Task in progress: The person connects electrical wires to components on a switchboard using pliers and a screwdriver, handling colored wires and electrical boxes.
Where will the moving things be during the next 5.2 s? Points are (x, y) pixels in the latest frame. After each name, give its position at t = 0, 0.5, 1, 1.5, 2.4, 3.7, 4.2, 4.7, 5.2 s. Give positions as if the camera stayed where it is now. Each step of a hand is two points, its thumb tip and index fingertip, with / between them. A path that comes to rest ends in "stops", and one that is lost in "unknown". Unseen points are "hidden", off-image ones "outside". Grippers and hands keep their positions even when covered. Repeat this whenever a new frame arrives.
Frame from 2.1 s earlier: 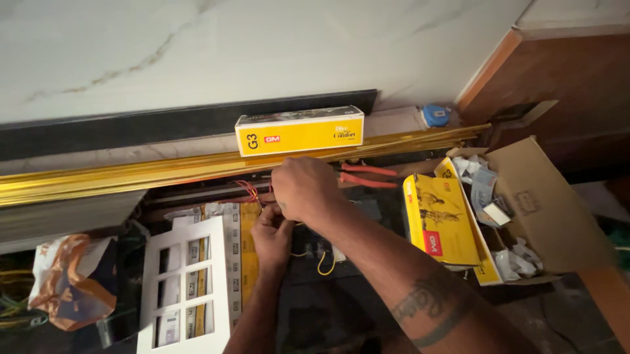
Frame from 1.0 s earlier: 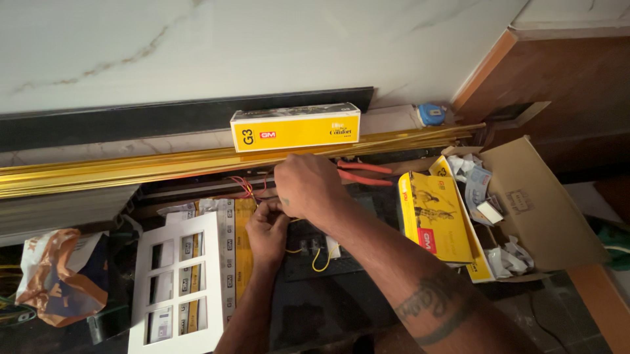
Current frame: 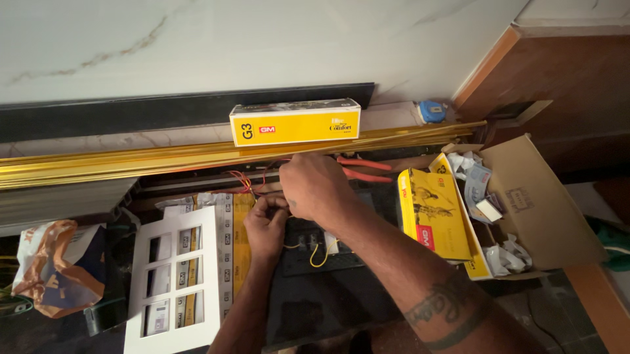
left hand: (284, 209)/(285, 204) (284, 207)/(285, 202) (290, 206)/(282, 198) (295, 200)/(286, 200) (295, 203)/(290, 196) (289, 203)/(289, 196) (301, 204)/(293, 194) (309, 213)/(301, 199) (307, 214)/(296, 200)

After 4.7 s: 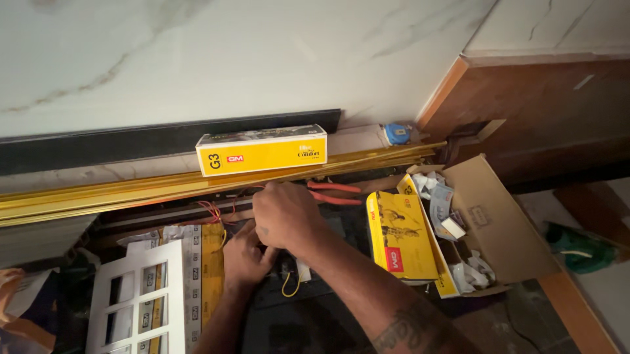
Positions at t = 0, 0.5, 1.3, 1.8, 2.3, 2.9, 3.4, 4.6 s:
left hand: (280, 241)/(271, 226) (278, 241)/(267, 228) (281, 242)/(269, 230) (279, 242)/(270, 230) (281, 242)/(270, 232) (280, 243)/(271, 230) (279, 242)/(272, 231) (237, 216)/(231, 221)
right hand: (268, 221)/(271, 214) (263, 229)/(267, 221) (268, 226)/(273, 219) (268, 227)/(272, 217) (269, 227)/(273, 216) (269, 228)/(274, 216) (269, 228)/(274, 217) (228, 209)/(236, 213)

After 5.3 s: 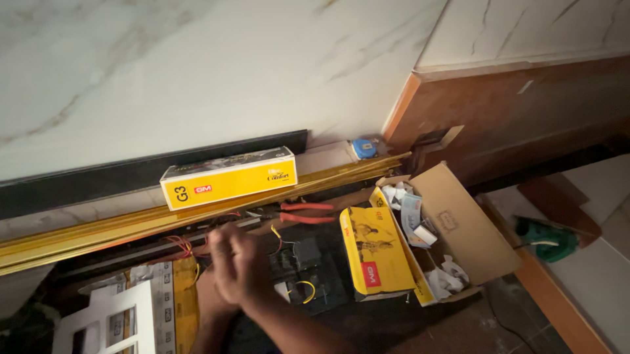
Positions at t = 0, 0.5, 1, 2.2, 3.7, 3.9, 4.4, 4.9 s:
left hand: (229, 251)/(243, 248) (253, 269)/(245, 259) (187, 268)/(190, 281) (251, 269)/(243, 261) (253, 266)/(243, 256) (252, 266)/(240, 256) (254, 265)/(242, 257) (252, 270)/(242, 257)
right hand: (216, 236)/(218, 255) (233, 223)/(236, 240) (186, 256)/(212, 259) (229, 226)/(246, 231) (228, 221)/(241, 223) (229, 221)/(243, 226) (224, 225)/(242, 229) (214, 231)/(233, 234)

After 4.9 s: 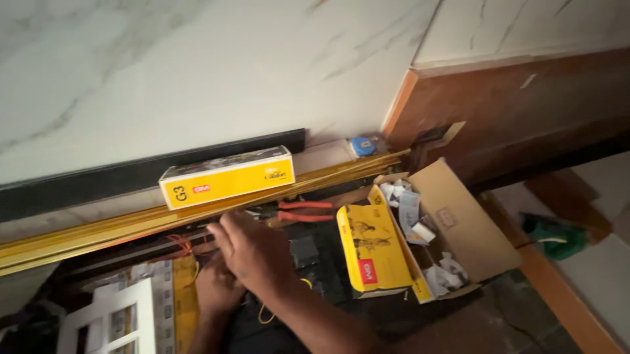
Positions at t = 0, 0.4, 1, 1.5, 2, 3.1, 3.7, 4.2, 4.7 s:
white and yellow wrapped switch plate packet: (172, 303) (172, 303) (172, 303) (172, 303) (172, 303) (172, 303) (172, 303) (154, 338) (161, 338)
left hand: (248, 266)/(238, 252) (249, 264)/(239, 258) (248, 259)/(237, 246) (248, 260)/(239, 249) (248, 260)/(238, 250) (249, 259)/(237, 248) (242, 264)/(224, 240) (173, 343)/(148, 305) (145, 353)/(133, 325)
right hand: (210, 227)/(229, 230) (218, 222)/(235, 224) (215, 219)/(233, 218) (216, 218)/(233, 217) (217, 219)/(234, 222) (218, 219)/(237, 225) (226, 242)/(234, 231) (193, 328)/(208, 327) (171, 351)/(180, 352)

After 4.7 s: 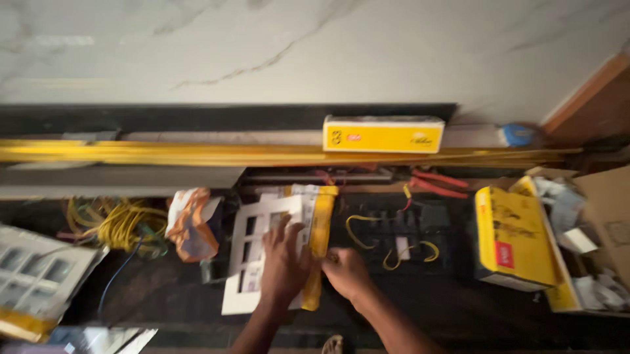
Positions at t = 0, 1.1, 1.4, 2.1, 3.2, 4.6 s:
white and yellow wrapped switch plate packet: (312, 246) (410, 216) (448, 214) (478, 198) (459, 193) (445, 209)
yellow screwdriver: hidden (501, 317) (511, 318) (538, 320) (563, 325) (474, 300)
left hand: (306, 249)/(301, 226) (399, 231)/(406, 216) (409, 236)/(442, 202) (440, 203)/(451, 194) (428, 198)/(437, 190) (424, 228)/(428, 220)
right hand: (316, 258)/(320, 264) (409, 268)/(423, 229) (433, 262)/(464, 224) (439, 257)/(459, 212) (479, 252)/(520, 208) (491, 223)/(510, 216)

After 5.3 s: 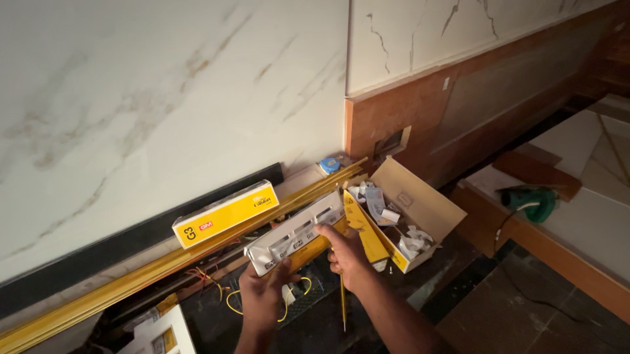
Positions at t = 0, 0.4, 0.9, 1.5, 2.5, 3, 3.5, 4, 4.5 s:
white and yellow wrapped switch plate packet: (297, 237) (296, 238) (293, 239) (282, 231) (285, 216) (283, 216) (281, 216) (273, 217) (271, 216)
yellow screwdriver: (343, 295) (343, 296) (344, 298) (332, 293) hidden hidden hidden hidden (313, 237)
left hand: (285, 261)/(287, 253) (284, 261)/(286, 256) (282, 262)/(283, 254) (263, 265)/(262, 250) (293, 223)/(295, 212) (294, 221)/(295, 209) (292, 222)/(293, 210) (284, 224)/(284, 209) (280, 223)/(286, 213)
right hand: (318, 228)/(327, 230) (315, 226)/(324, 233) (315, 232)/(323, 234) (312, 231)/(320, 238) (316, 250)/(311, 201) (302, 211)/(323, 190) (302, 212)/(325, 189) (299, 212)/(315, 195) (297, 224)/(295, 202)

